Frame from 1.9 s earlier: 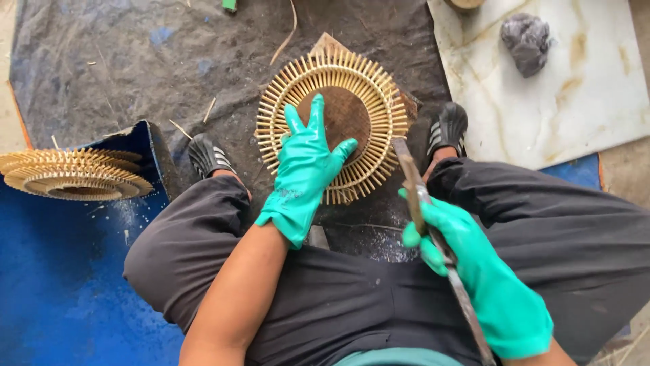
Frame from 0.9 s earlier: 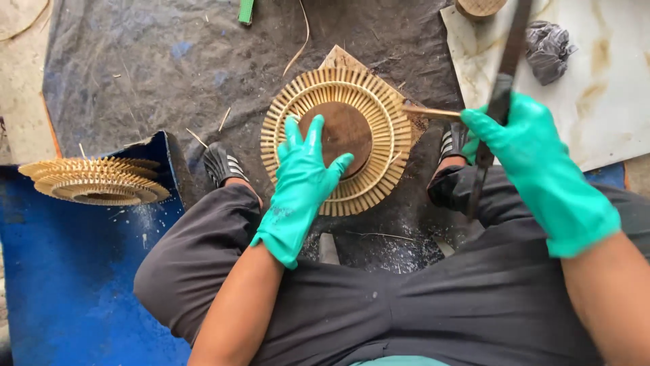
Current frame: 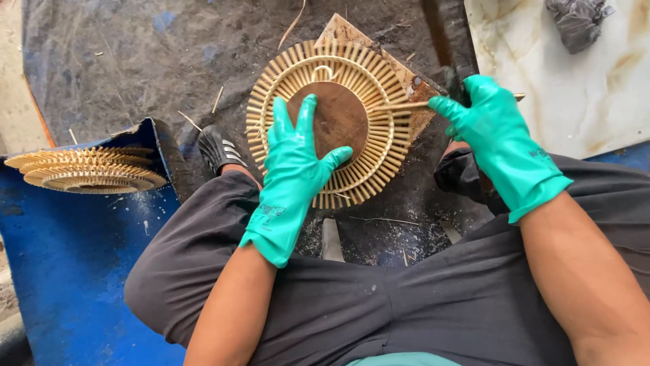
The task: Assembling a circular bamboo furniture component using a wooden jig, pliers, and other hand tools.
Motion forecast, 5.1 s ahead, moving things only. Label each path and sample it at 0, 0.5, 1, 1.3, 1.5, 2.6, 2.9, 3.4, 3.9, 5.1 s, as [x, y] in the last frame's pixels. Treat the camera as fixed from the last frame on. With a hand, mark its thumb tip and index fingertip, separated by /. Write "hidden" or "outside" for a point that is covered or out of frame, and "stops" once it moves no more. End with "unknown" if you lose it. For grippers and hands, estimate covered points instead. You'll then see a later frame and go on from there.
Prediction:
long dark metal blade: [451, 81] [496, 89] [518, 181] [508, 181] [506, 185] [458, 87] [469, 81] [466, 82] [461, 82] [515, 131]
flat bamboo stick: [445, 103] [448, 96] [420, 163] [417, 170] [418, 169] [437, 122] [449, 104] [446, 107] [446, 107] [430, 138]
left hand: [347, 156]/[307, 99] [343, 159]/[325, 99] [345, 157]/[327, 97] [344, 160]/[330, 98] [343, 160]/[330, 98] [336, 156]/[328, 101] [343, 153]/[324, 95] [338, 159]/[332, 103] [350, 152]/[327, 91] [347, 157]/[342, 101]
right hand: [431, 104]/[450, 106] [458, 103]/[465, 106] [430, 163]/[424, 149] [425, 168]/[418, 158] [422, 168]/[415, 157] [424, 117]/[437, 123] [432, 100]/[443, 108] [428, 102]/[441, 109] [428, 102]/[439, 108] [430, 142]/[433, 130]

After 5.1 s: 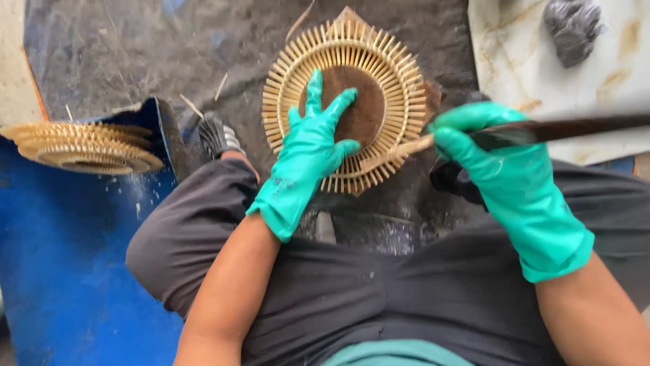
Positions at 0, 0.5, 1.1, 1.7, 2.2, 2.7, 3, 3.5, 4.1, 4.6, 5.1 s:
spoked bamboo wheel with wooden centre disc: [344, 108] [346, 107] [346, 113] [351, 110] [350, 116] [348, 120] [344, 119] [338, 116] [337, 113] stops
long dark metal blade: [528, 133] [527, 157] [527, 148] [531, 146] [544, 138] [543, 128] [544, 126] [502, 80] [479, 78] [468, 76] [471, 69]
flat bamboo stick: [442, 136] [437, 153] [447, 140] [451, 140] [459, 130] [455, 130] [455, 129] [475, 105] [452, 105] [449, 103] [453, 96]
left hand: [354, 152]/[352, 94] [354, 152]/[355, 95] [342, 160]/[358, 108] [356, 153]/[357, 103] [358, 157]/[354, 103] [343, 160]/[357, 113] [352, 156]/[345, 98] [352, 153]/[339, 97] [345, 154]/[341, 95] [352, 148]/[340, 87] [353, 150]/[339, 88]
right hand: [441, 140]/[444, 129] [429, 153]/[428, 140] [443, 145]/[442, 133] [446, 140]/[445, 130] [448, 140]/[450, 127] [449, 135]/[452, 124] [450, 127]/[453, 118] [458, 97]/[463, 103] [440, 98]/[449, 102] [435, 95]/[444, 97] [440, 86]/[449, 92]

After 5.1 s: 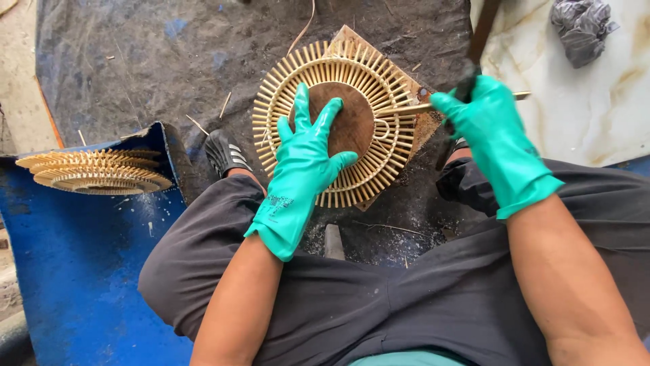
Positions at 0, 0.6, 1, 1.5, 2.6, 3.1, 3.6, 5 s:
spoked bamboo wheel with wooden centre disc: [335, 123] [327, 117] [327, 122] [329, 121] [335, 117] [336, 113] [337, 113] [342, 178]
long dark metal blade: [468, 77] [481, 230] [442, 245] [448, 241] [466, 78] [460, 75] [456, 73] hidden
flat bamboo stick: [451, 105] [448, 205] [410, 215] [415, 221] [456, 100] [454, 97] [455, 92] [434, 187]
left hand: [352, 161]/[336, 101] [353, 149]/[324, 93] [353, 152]/[326, 95] [351, 153]/[330, 96] [345, 160]/[337, 98] [352, 156]/[339, 95] [353, 157]/[331, 91] [364, 188]/[345, 130]
right hand: [437, 95]/[447, 100] [459, 170]/[432, 159] [431, 192]/[413, 184] [433, 187]/[415, 182] [436, 109]/[451, 93] [435, 104]/[453, 91] [439, 99]/[458, 92] [418, 126]/[429, 130]

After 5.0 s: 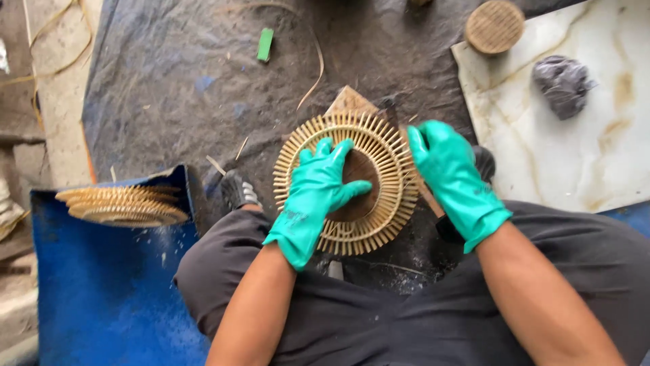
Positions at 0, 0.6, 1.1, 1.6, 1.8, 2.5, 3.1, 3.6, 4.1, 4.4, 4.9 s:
spoked bamboo wheel with wooden centre disc: [345, 182] [355, 185] [348, 158] [358, 174] [374, 180] [481, 170] [353, 175] [354, 173] [347, 168] [340, 162] [334, 153]
long dark metal blade: hidden hidden hidden hidden hidden hidden [408, 156] [422, 173] [545, 158] [571, 172] [449, 241]
flat bamboo stick: [426, 190] hidden hidden [431, 205] stops
left hand: [365, 190]/[348, 142] [372, 185]/[341, 122] [363, 151]/[327, 98] [289, 163]/[283, 163] [298, 180]/[305, 186] [481, 194]/[464, 154] [359, 180]/[345, 159] [379, 208]/[368, 143] [369, 187]/[326, 142] [367, 179]/[324, 137] [368, 175]/[322, 131]
right hand: [409, 139]/[418, 144] [364, 135]/[386, 131] [352, 105]/[374, 101] [425, 110]/[435, 120] [403, 153]/[415, 157] [482, 136]/[457, 133] [422, 190]/[434, 189] [415, 205]/[423, 211] [508, 195]/[495, 181] [543, 196]/[546, 151] [444, 216]/[438, 197]

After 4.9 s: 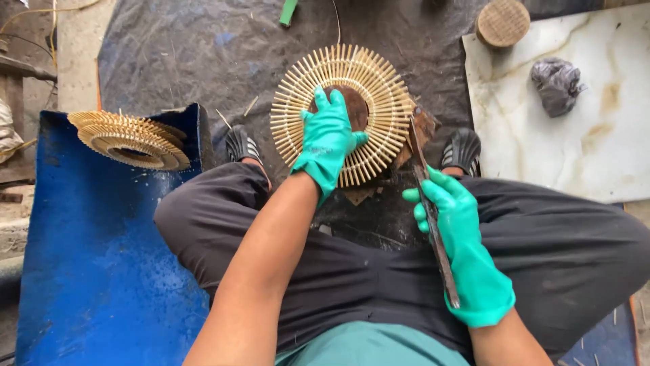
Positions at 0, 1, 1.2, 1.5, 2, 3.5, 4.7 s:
long dark metal blade: [433, 210] [437, 200] [436, 201] [432, 198] [433, 205] [440, 199] [441, 197]
left hand: [368, 141]/[332, 92] [361, 150]/[347, 93] [366, 145]/[350, 96] [365, 142]/[351, 93] [361, 143]/[355, 95] [363, 141]/[355, 90] [362, 135]/[349, 89]

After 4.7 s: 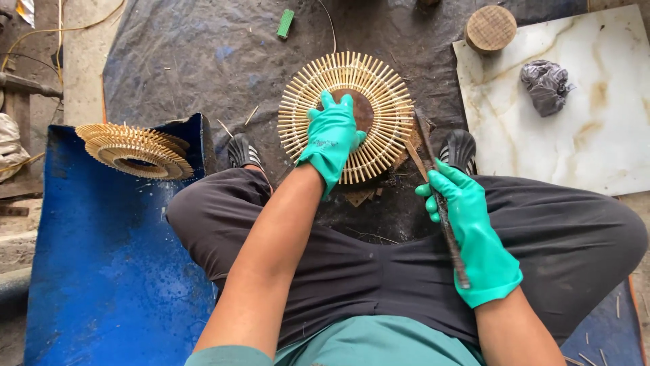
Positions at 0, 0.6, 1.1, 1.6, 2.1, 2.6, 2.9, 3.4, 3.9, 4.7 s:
spoked bamboo wheel with wooden centre disc: [346, 118] [348, 117] [350, 115] [350, 119] [350, 119] [353, 122] [353, 122] [354, 123] [353, 126] [354, 129]
long dark metal blade: [442, 198] [443, 198] [441, 196] [444, 201] [445, 201] [446, 201] [449, 204] [447, 203] [447, 211] [447, 215]
left hand: [361, 141]/[346, 96] [359, 143]/[354, 96] [361, 144]/[358, 103] [367, 141]/[345, 99] [363, 145]/[350, 103] [368, 144]/[354, 102] [366, 147]/[356, 104] [367, 147]/[358, 106] [367, 147]/[359, 108] [366, 149]/[351, 109]
right hand: [433, 174]/[430, 163] [433, 174]/[430, 163] [435, 173]/[433, 164] [434, 175]/[431, 167] [436, 177]/[434, 166] [436, 179]/[433, 168] [438, 179]/[436, 167] [436, 180]/[434, 170] [438, 184]/[434, 177] [438, 188]/[436, 178]

